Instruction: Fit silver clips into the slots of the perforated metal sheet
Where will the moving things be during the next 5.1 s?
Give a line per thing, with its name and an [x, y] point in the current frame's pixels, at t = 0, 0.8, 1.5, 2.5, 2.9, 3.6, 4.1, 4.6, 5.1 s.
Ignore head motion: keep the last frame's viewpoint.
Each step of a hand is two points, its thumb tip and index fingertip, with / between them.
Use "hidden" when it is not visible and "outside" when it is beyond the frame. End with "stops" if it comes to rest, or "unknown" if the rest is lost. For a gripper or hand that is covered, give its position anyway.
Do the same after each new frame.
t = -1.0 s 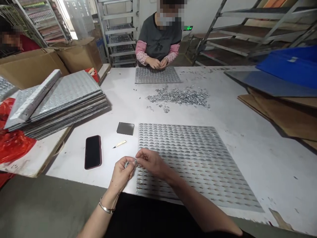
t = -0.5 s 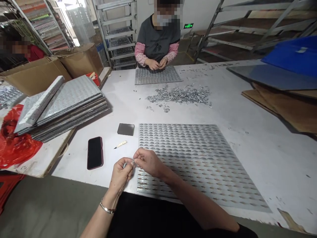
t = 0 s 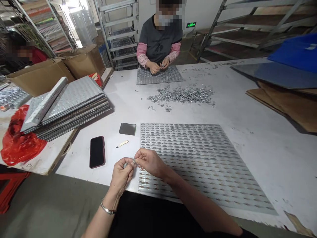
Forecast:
small bunch of silver clips: [126, 165] [124, 166] [129, 164] [130, 164] [151, 161] hidden hidden hidden [191, 172]
left hand: [135, 161]/[134, 165] [133, 162]/[132, 165] [138, 162]/[136, 165] [139, 162]/[138, 162] [161, 160]/[158, 160] [182, 165]/[179, 171] [180, 165]/[175, 169] [178, 165]/[175, 164] [195, 170]/[189, 171]
right hand: [139, 162]/[136, 162] [138, 163]/[135, 163] [141, 163]/[139, 163] [142, 163]/[141, 162] [171, 161]/[167, 160] [209, 148]/[207, 152] [206, 146]/[205, 150] [210, 145]/[208, 152] [201, 174]/[198, 172]

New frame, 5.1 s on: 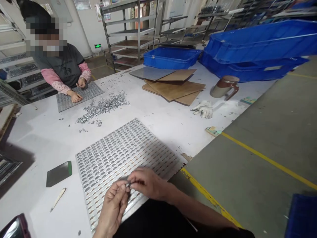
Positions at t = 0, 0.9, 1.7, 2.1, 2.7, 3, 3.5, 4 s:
small bunch of silver clips: [126, 187] [129, 193] [130, 193] [134, 196] [132, 191] [132, 188] [128, 188] hidden
left hand: [126, 184]/[127, 185] [131, 179]/[134, 181] [127, 176]/[130, 176] [130, 176]/[138, 186] [137, 189]/[133, 198] [136, 184]/[135, 180] [129, 175]/[133, 173] [137, 174]/[136, 182]
right hand: [132, 183]/[131, 182] [150, 142]/[150, 145] [133, 186]/[136, 189] [136, 189]/[137, 194] [142, 197]/[141, 197] [156, 145]/[154, 148] [150, 139]/[149, 140] [140, 178]/[136, 178]

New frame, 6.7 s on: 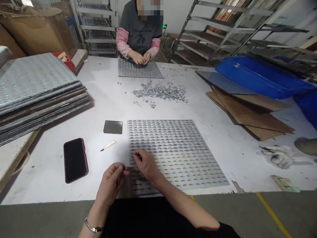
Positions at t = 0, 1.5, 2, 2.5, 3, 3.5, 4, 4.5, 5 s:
small bunch of silver clips: hidden [121, 180] [123, 175] [125, 170] [136, 171] [134, 174] [131, 178] [132, 180] [133, 174]
left hand: [124, 166]/[124, 169] [126, 167]/[126, 170] [139, 168]/[136, 172] [129, 168]/[128, 164] [132, 161]/[140, 159] [143, 170]/[141, 177] [133, 165]/[133, 167] [135, 167]/[135, 168] [123, 158]/[131, 158]
right hand: [135, 155]/[133, 156] [136, 153]/[134, 154] [142, 170]/[141, 172] [141, 154]/[142, 157] [141, 174]/[140, 178] [145, 174]/[146, 175] [146, 152]/[147, 157] [144, 153]/[144, 155] [142, 156]/[140, 156]

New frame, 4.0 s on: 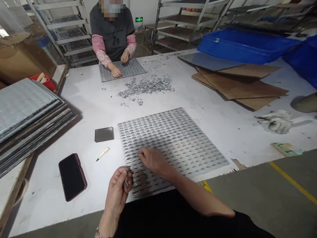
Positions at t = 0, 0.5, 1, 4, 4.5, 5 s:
left hand: [126, 171]/[128, 172] [128, 172]/[129, 173] [116, 166]/[124, 164] unknown
right hand: [140, 153]/[143, 158] [137, 155]/[138, 157] [134, 160]/[133, 159] [135, 91]/[137, 89] unknown

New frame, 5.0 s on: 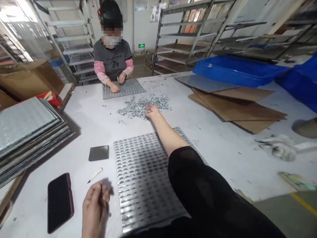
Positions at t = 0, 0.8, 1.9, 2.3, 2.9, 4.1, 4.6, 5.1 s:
handful of silver clips: hidden [146, 218] [136, 214] [138, 215] [143, 208] [149, 220] [148, 215] [154, 217]
left hand: [103, 185]/[102, 184] [147, 199]/[149, 199] [137, 198]/[144, 201] [141, 201]/[141, 198] [146, 197]/[146, 198] [155, 211]/[161, 210] [153, 200]/[156, 198] [153, 193]/[159, 199]

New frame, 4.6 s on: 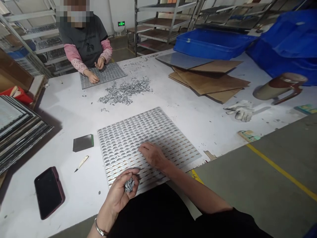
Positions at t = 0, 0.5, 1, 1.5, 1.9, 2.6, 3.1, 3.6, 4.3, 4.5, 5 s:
handful of silver clips: [129, 185] [134, 186] [131, 184] [134, 188] [132, 187] [138, 186] [143, 188] [135, 185] [139, 187] [142, 189] [138, 182]
left hand: [133, 173]/[137, 171] [132, 168]/[139, 172] [133, 167]/[137, 172] [136, 172]/[139, 176] [134, 172]/[137, 176] [134, 166]/[141, 168] [139, 164]/[147, 171] [131, 166]/[141, 172] [132, 165]/[141, 167] [137, 166]/[145, 170] [140, 168]/[141, 171]
right hand: [141, 151]/[139, 153] [139, 176]/[135, 177] [145, 150]/[144, 152] [144, 147]/[145, 149] [140, 149]/[143, 152] [138, 180]/[138, 181] [143, 179]/[143, 183] [147, 149]/[147, 151] [140, 178]/[140, 182] [143, 181]/[143, 186] [147, 167]/[145, 168]

